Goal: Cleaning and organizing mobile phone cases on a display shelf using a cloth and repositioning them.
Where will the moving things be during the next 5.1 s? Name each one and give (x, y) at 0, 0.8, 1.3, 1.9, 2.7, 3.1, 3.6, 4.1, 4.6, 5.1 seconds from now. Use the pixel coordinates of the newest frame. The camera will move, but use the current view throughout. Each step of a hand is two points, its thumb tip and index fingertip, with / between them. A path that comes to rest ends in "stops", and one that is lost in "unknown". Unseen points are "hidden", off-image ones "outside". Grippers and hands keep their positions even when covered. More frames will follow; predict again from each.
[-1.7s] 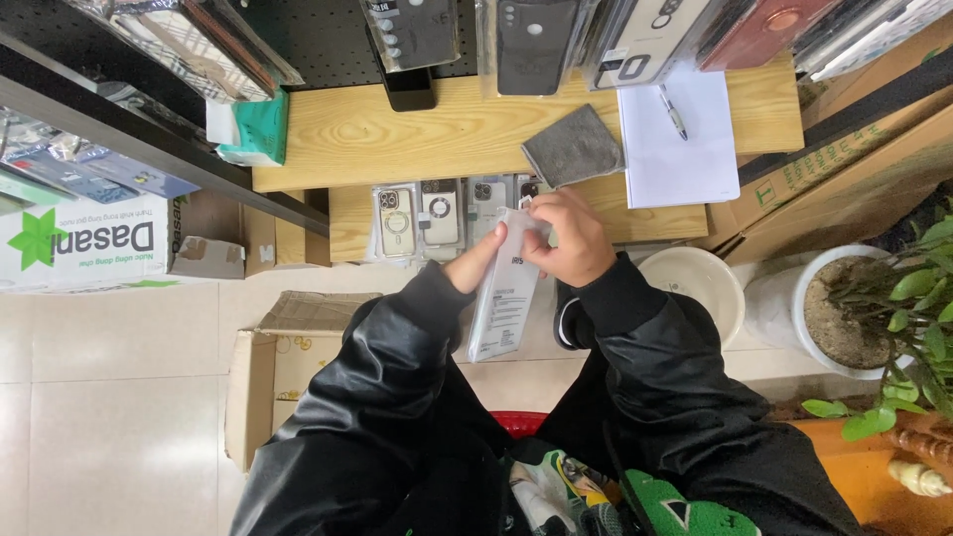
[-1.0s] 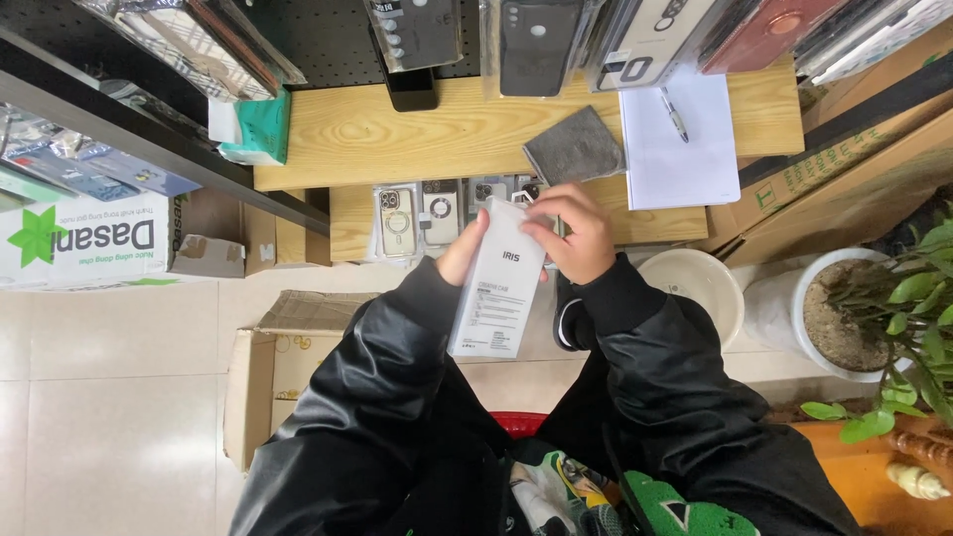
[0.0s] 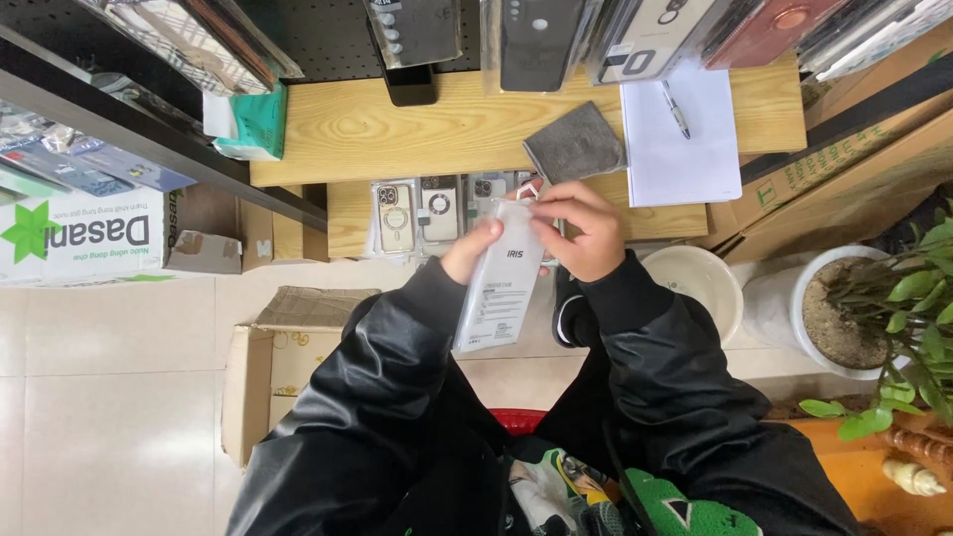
packaged dark-rimmed phone case with ring: (500, 275) (497, 236) (509, 178) (490, 122) stops
gray cleaning cloth: (575, 144) (575, 144) (575, 144) (571, 141) (640, 163) (642, 160) (624, 159) (643, 160) (652, 151) (566, 155)
packaged pale yellow phone case with blue sticker: hidden (535, 218) (535, 218) (535, 218) (535, 218) (535, 218) (539, 218) (592, 244) (573, 203) (504, 227)
left hand: (506, 217)/(545, 197) (502, 204)/(500, 156) (488, 190)/(468, 161) (500, 165)/(473, 122) (561, 244)/(550, 237) (529, 242)/(527, 262) (528, 257)/(530, 268) (573, 286)/(559, 269) (560, 270)/(560, 199) (494, 198)/(534, 199)
right hand: (532, 216)/(529, 204) (517, 220)/(520, 191) (528, 186)/(529, 172) (584, 149)/(606, 167) (657, 142)/(678, 132) (651, 144)/(664, 141) (633, 145)/(646, 142) (651, 141)/(667, 135) (615, 152)/(639, 138) (554, 179)/(565, 179)

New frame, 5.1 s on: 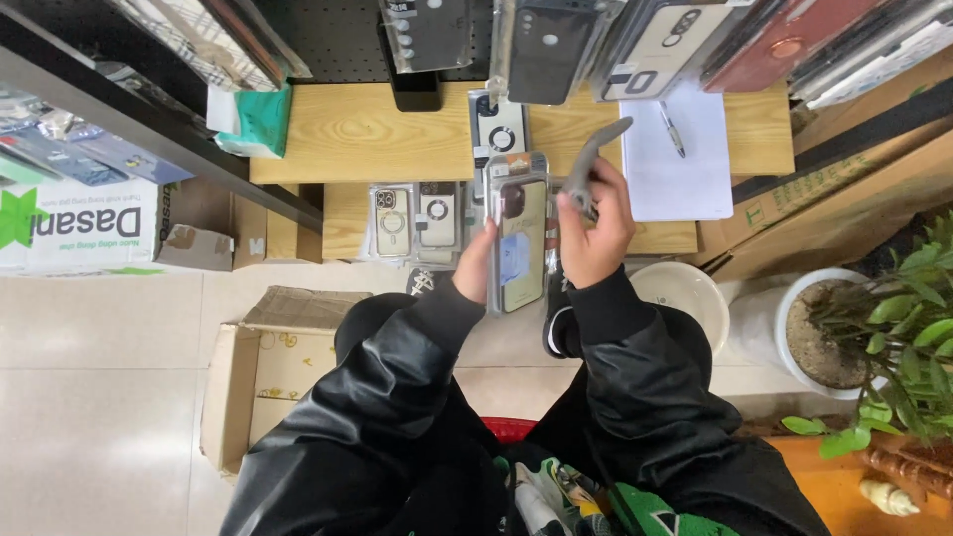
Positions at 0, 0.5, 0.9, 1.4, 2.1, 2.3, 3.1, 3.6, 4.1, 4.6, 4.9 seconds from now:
gray cleaning cloth: (587, 167) (524, 197) (527, 206) (494, 261) (550, 208) (536, 231) (540, 237) (537, 255) (587, 241) (579, 252) (574, 238)
packaged pale yellow phone case with blue sticker: (517, 234) (503, 256) (508, 245) (487, 206) (539, 272) (522, 262) (484, 208) (522, 219) (548, 246) (549, 256) (543, 251)
left hand: (501, 207)/(539, 210) (502, 194)/(540, 215) (486, 203)/(533, 202) (462, 190)/(509, 192) (527, 244)/(557, 211) (510, 231)/(540, 205) (489, 248)/(468, 161) (528, 277)/(515, 189) (536, 313)/(545, 223) (526, 307)/(549, 231) (518, 289)/(544, 225)
right hand: (561, 191)/(572, 192) (506, 243)/(507, 195) (492, 272)/(513, 198) (471, 317)/(465, 267) (520, 262)/(545, 194) (505, 291)/(516, 228) (562, 227)/(562, 216) (534, 278)/(529, 239) (582, 240)/(568, 220) (581, 241)/(567, 230) (593, 212)/(584, 215)

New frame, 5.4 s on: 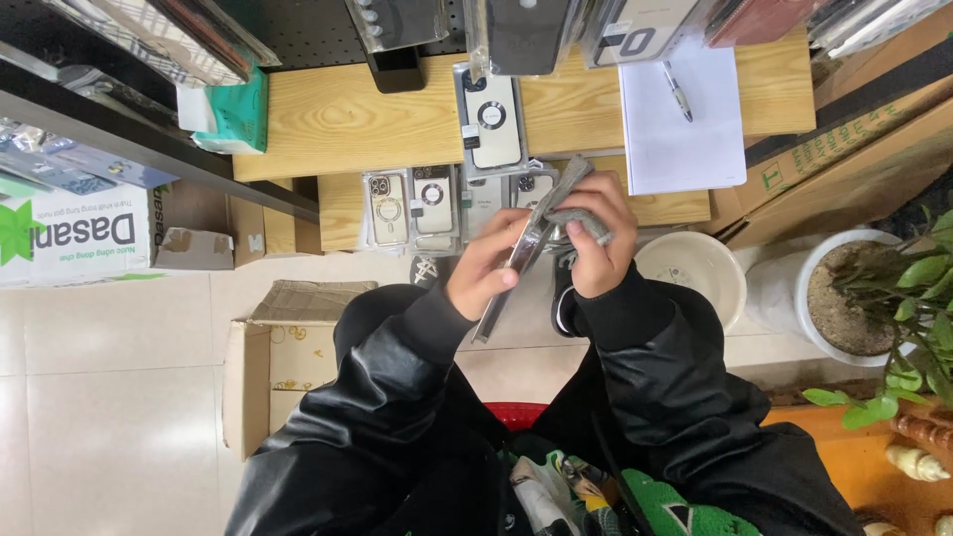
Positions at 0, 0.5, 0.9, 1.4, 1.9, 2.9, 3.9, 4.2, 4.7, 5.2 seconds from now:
gray cleaning cloth: (572, 211) (570, 216) (571, 218) (568, 225) (574, 220) (570, 227) (535, 208) (539, 208) (534, 208) (556, 213)
packaged pale yellow phone case with blue sticker: (523, 253) (520, 251) (523, 251) (519, 250) (525, 250) (518, 252) (489, 292) (470, 282) (475, 285) (475, 254)
left hand: (519, 276)/(542, 211) (520, 274)/(537, 206) (531, 275)/(535, 206) (535, 269)/(533, 204) (525, 301)/(538, 211) (500, 315)/(528, 221) (466, 251)/(539, 261) (443, 228)/(532, 255) (447, 233)/(535, 254) (421, 226)/(514, 212)
right hand: (570, 217)/(550, 211) (560, 218)/(549, 217) (563, 218)/(553, 219) (556, 233)/(548, 228) (567, 218)/(559, 222) (568, 202)/(558, 203) (575, 262)/(517, 228) (578, 259)/(521, 229) (564, 247)/(516, 219) (576, 229)/(534, 193)

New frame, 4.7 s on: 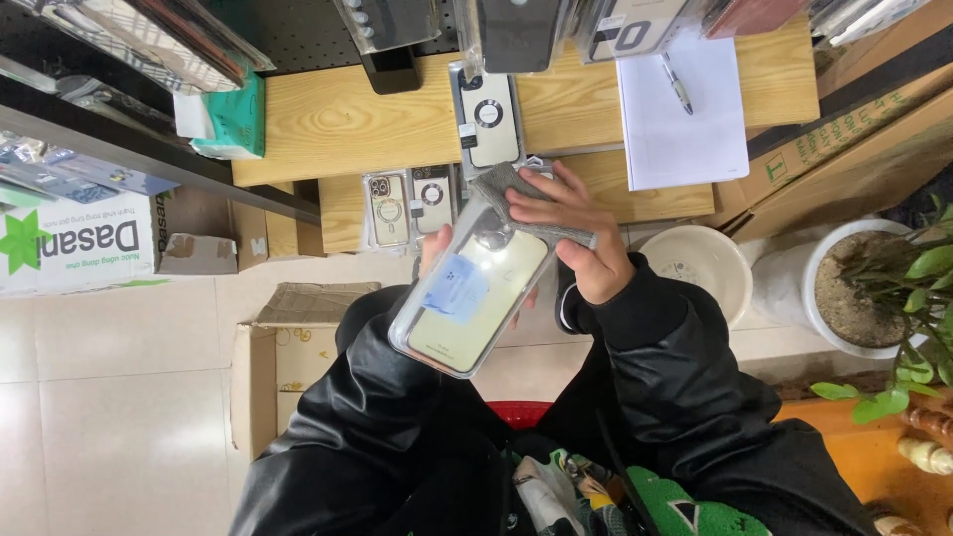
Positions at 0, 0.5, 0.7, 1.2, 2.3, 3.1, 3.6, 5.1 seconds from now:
gray cleaning cloth: (527, 204) (550, 209) (550, 207) (537, 225) (546, 222) (526, 241) (527, 232) (505, 230)
packaged pale yellow phone case with blue sticker: (472, 283) (471, 251) (483, 247) (460, 222) (469, 218) (428, 198) (386, 197) (405, 196)
left hand: (442, 231)/(532, 250) (416, 224)/(510, 209) (433, 211)/(496, 182) (413, 189)/(466, 145) (418, 192)/(462, 162) (358, 182)/(432, 127) (317, 193)/(374, 143) (343, 182)/(406, 142)
right hand: (558, 243)/(510, 215) (570, 224)/(528, 189) (567, 223)/(537, 171) (546, 246)/(518, 195) (562, 221)/(532, 183) (529, 234)/(497, 204) (575, 243)/(565, 230) (507, 234)/(494, 235)

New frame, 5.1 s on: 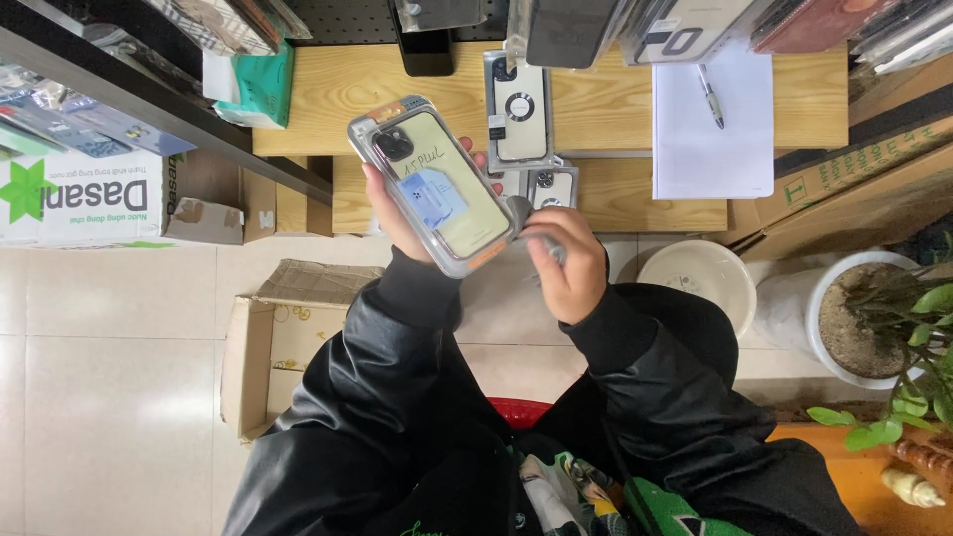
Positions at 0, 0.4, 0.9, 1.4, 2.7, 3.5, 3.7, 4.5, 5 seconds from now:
gray cleaning cloth: (533, 231) (529, 223) (489, 252) (530, 229) (508, 243) (596, 181) (600, 197) (538, 228) (594, 176)
packaged pale yellow phone case with blue sticker: (433, 186) (452, 180) (471, 188) (521, 215) (513, 188) (535, 240) (518, 210) (532, 217) (547, 254)
left hand: (374, 166)/(439, 131) (440, 157)/(438, 124) (451, 174)/(452, 134) (511, 204)/(518, 144) (462, 192)/(535, 211) (519, 209)/(562, 224) (481, 178)/(547, 190) (488, 202)/(538, 195) (545, 253)/(574, 225)
right hand: (536, 234)/(521, 235) (546, 278)/(517, 238) (487, 297)/(475, 247) (533, 273)/(523, 220) (463, 317)/(455, 253) (607, 212)/(597, 151) (644, 199)/(643, 192) (496, 286)/(500, 217) (595, 206)/(607, 141)

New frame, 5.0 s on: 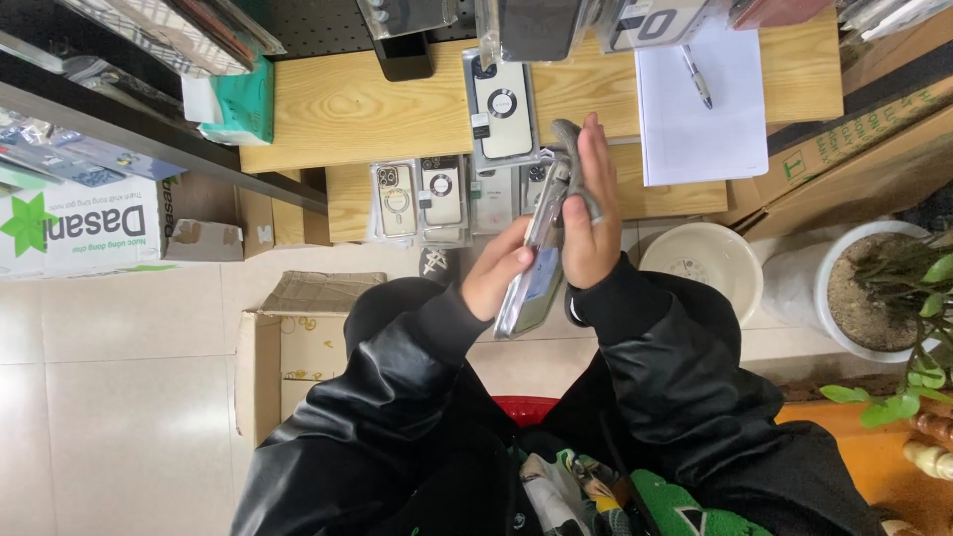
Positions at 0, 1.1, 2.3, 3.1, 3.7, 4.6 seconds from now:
gray cleaning cloth: (573, 168) (527, 221) (600, 240) (607, 201) (527, 248) (588, 181)
packaged pale yellow phone case with blue sticker: (535, 250) (520, 221) (557, 262) (541, 225) (446, 179) (518, 210)
left hand: (532, 250)/(560, 218) (490, 215)/(524, 222) (551, 306)/(565, 221) (502, 222)/(540, 215) (394, 182)/(423, 163) (474, 193)/(502, 197)
right hand: (577, 198)/(584, 131) (497, 296)/(482, 216) (639, 264)/(568, 210) (636, 187)/(605, 131) (525, 238)/(529, 187) (595, 217)/(602, 189)

